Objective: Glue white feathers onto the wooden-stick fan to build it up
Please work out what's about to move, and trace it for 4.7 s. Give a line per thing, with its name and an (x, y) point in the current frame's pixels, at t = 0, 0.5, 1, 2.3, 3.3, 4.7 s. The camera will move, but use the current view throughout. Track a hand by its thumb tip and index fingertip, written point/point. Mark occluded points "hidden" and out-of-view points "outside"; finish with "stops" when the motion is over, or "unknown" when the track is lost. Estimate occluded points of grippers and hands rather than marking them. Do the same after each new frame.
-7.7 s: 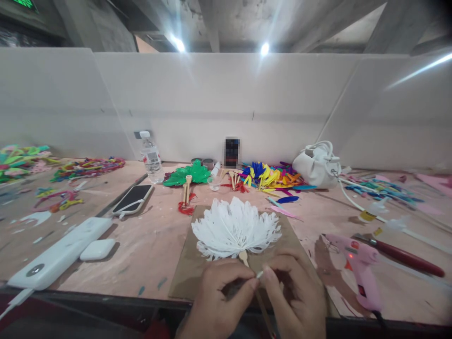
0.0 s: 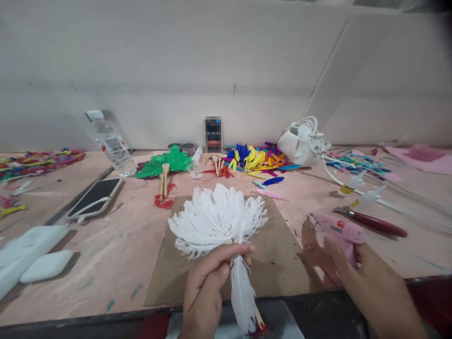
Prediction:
white feather fan with wooden handle: (218, 222) (218, 222) (225, 200) (250, 197) (255, 202) (242, 213)
single white feather: (242, 284) (172, 267) (167, 269) (197, 249) (206, 256) (198, 262)
pink hot glue gun: (343, 235) (348, 246) stops
left hand: (233, 260)/(246, 254) (195, 245)/(199, 238) (195, 255)/(193, 255) (217, 237)/(219, 248) (228, 249)/(231, 254) (241, 248)/(238, 278)
right hand: (332, 238)/(336, 250) (277, 279)/(277, 282) (248, 242)/(243, 247) (245, 246)/(239, 254) (256, 239)/(251, 270) (243, 246)/(242, 275)

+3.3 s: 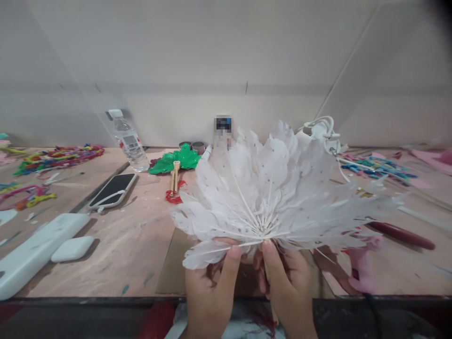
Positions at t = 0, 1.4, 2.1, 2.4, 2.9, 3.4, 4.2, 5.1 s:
white feather fan with wooden handle: (266, 200) (252, 211) (258, 216) (254, 214) (255, 214) (253, 215) (260, 224) (262, 224)
single white feather: (214, 250) (206, 255) (208, 255) (206, 255) (210, 263) (210, 265) (210, 262) (209, 267)
left hand: (236, 246)/(238, 251) (248, 245)/(245, 274) (244, 247)/(246, 249) (241, 247)/(243, 251) (244, 255)/(248, 258) (245, 256)/(249, 256) (247, 257)/(253, 260) (249, 261)/(256, 263)
right hand: (264, 237)/(257, 267) (250, 243)/(249, 272) (252, 250)/(254, 282) (256, 253)/(248, 271) (261, 250)/(261, 276) (257, 249)/(263, 276) (253, 258)/(246, 258) (254, 260)/(248, 267)

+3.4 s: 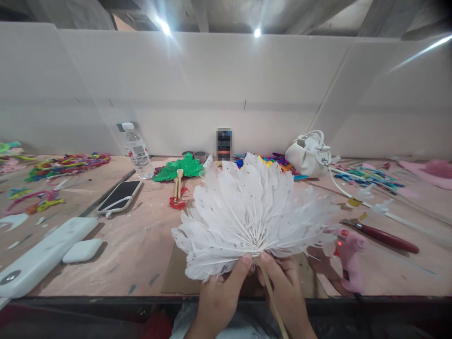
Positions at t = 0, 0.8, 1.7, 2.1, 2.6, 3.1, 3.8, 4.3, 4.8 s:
white feather fan with wooden handle: (252, 215) (259, 223) (260, 223) (261, 225) (259, 224) (257, 223) (258, 219) stops
single white feather: (213, 265) (214, 262) (212, 267) (211, 268) (208, 264) (209, 261) (210, 255) (208, 248) (209, 243)
left hand: (246, 256)/(250, 257) (248, 257)/(253, 261) (249, 261)/(256, 263) (249, 262)/(249, 275) (246, 261)/(243, 275) (247, 259)/(247, 261) (249, 254)/(254, 259) (247, 254)/(249, 264) (252, 252)/(254, 268)
right hand: (256, 248)/(262, 274) (253, 259)/(246, 260) (254, 260)/(249, 268) (255, 263)/(260, 292) (253, 264)/(270, 303) (251, 258)/(262, 295) (253, 256)/(261, 289) unknown

